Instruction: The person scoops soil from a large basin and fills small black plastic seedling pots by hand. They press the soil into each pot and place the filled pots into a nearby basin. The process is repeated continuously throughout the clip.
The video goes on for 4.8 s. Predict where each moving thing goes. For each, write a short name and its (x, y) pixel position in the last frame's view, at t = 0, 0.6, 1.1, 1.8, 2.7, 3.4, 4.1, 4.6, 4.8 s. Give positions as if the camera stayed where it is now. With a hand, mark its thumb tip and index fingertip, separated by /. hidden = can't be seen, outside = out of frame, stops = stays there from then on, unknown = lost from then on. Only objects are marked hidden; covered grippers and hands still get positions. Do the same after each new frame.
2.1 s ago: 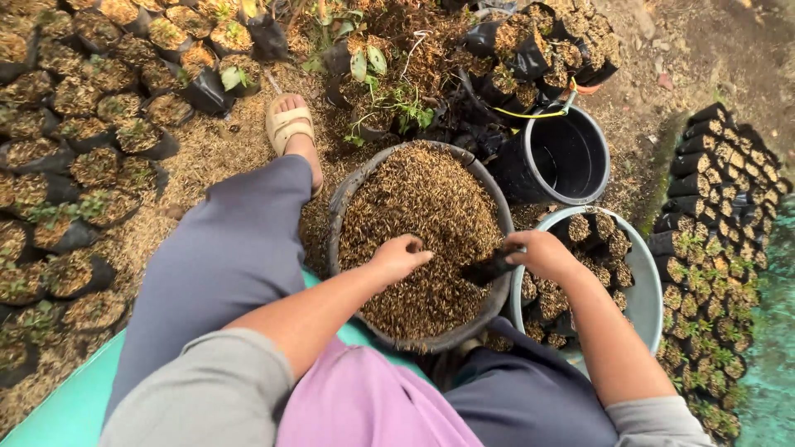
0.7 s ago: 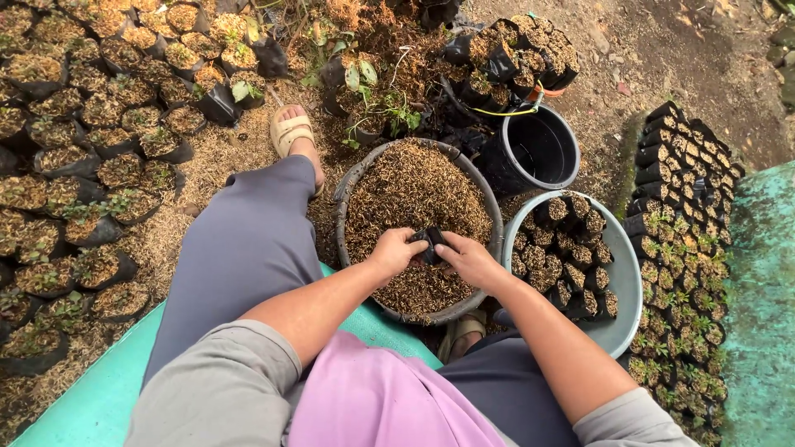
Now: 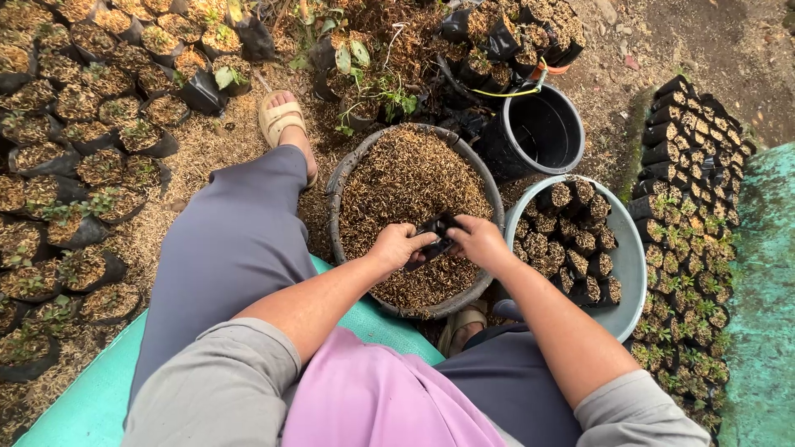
black plastic seedling bag: (434, 240) (425, 238) (426, 238) (425, 249) (420, 239) (403, 211) (415, 204) (418, 231) (421, 236)
flat shiny black plastic bag: (442, 236) (468, 227) (465, 255) stops
left hand: (433, 237)/(422, 247) (407, 230)/(408, 236) (409, 232)/(404, 240) (411, 250)/(408, 227) (406, 242)/(415, 231) (389, 208)/(396, 205) (398, 204)/(404, 194) (407, 239)/(410, 229) (405, 244)/(411, 231)
right hand: (450, 233)/(445, 227) (497, 220)/(494, 213) (458, 230)/(464, 209) (436, 241)/(440, 232) (435, 231)/(427, 218) (426, 226)/(429, 194) (401, 269)/(387, 237) (447, 230)/(462, 207) (431, 231)/(445, 214)

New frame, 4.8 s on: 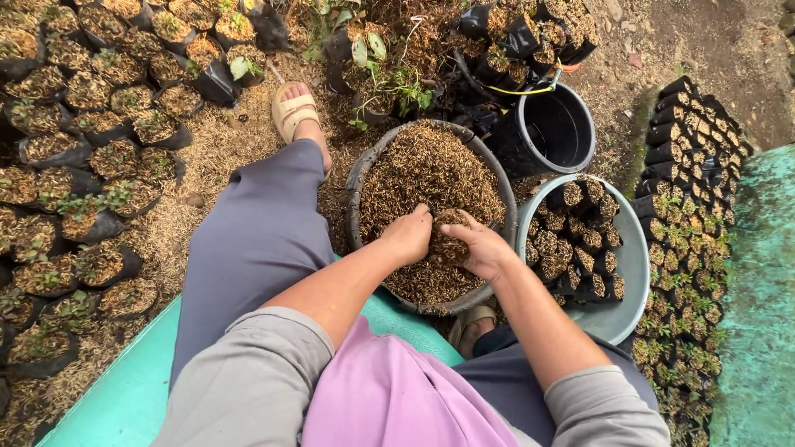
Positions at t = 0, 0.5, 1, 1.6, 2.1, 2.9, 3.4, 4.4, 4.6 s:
black plastic seedling bag: (434, 232) (437, 230) (442, 233) (424, 244) (418, 241) (417, 236) (454, 205) (453, 215) (447, 220)
left hand: (418, 240)/(424, 227) (423, 240)/(425, 224) (425, 244)/(436, 222) (401, 245)/(412, 224) (395, 242)/(399, 219) (410, 225)/(402, 219) (440, 182)/(460, 191) (435, 208)/(450, 199) (433, 211)/(446, 203)
right hand: (445, 228)/(456, 210) (446, 229)/(446, 207) (448, 242)/(452, 211) (418, 259)/(433, 219) (434, 258)/(439, 233) (428, 233)/(433, 226) (480, 204)/(473, 203) (468, 236)/(473, 208) (464, 239)/(462, 219)

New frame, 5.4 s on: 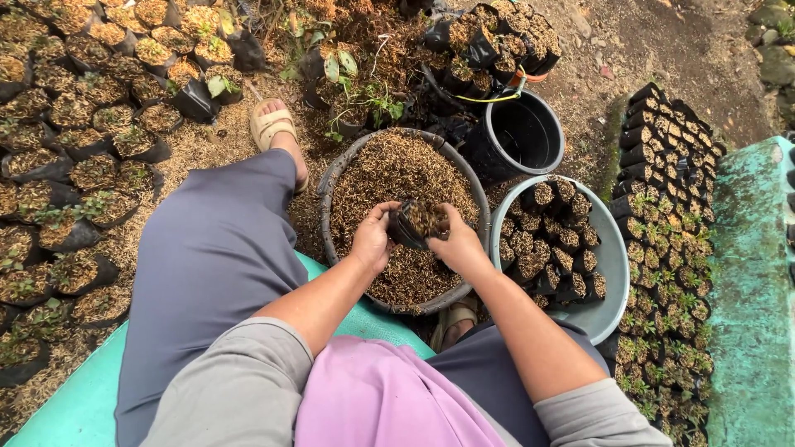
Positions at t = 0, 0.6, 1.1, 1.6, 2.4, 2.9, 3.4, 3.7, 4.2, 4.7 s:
black plastic seedling bag: (416, 223) (412, 225) (417, 234) (415, 243) (380, 209) (393, 212) (392, 215) (400, 224) (401, 234) (389, 232)
left hand: (388, 208)/(401, 199) (390, 206)/(399, 194) (400, 214)/(411, 203) (406, 225)/(417, 222) (351, 201)/(369, 213) (359, 202)/(374, 213) (363, 197)/(374, 203) (373, 204)/(383, 208) (370, 206)/(388, 223) (365, 207)/(378, 217)
right hand: (428, 241)/(438, 205) (437, 230)/(441, 199) (437, 228)/(438, 212) (433, 225)/(428, 212) (431, 230)/(441, 219) (380, 258)/(387, 220) (419, 257)/(420, 245) (417, 218)/(417, 207) (417, 230)/(419, 194) (420, 241)/(430, 233)

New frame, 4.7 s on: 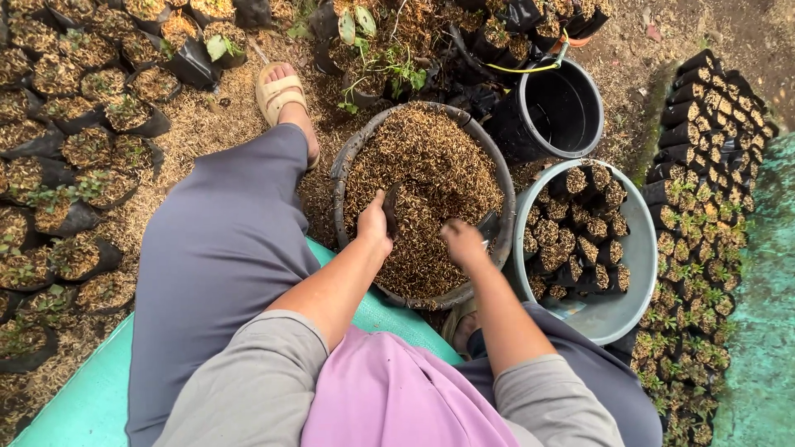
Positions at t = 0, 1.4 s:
left hand: (379, 185)/(394, 195) (380, 201)/(402, 201)
right hand: (436, 222)/(448, 213) (428, 213)/(429, 201)

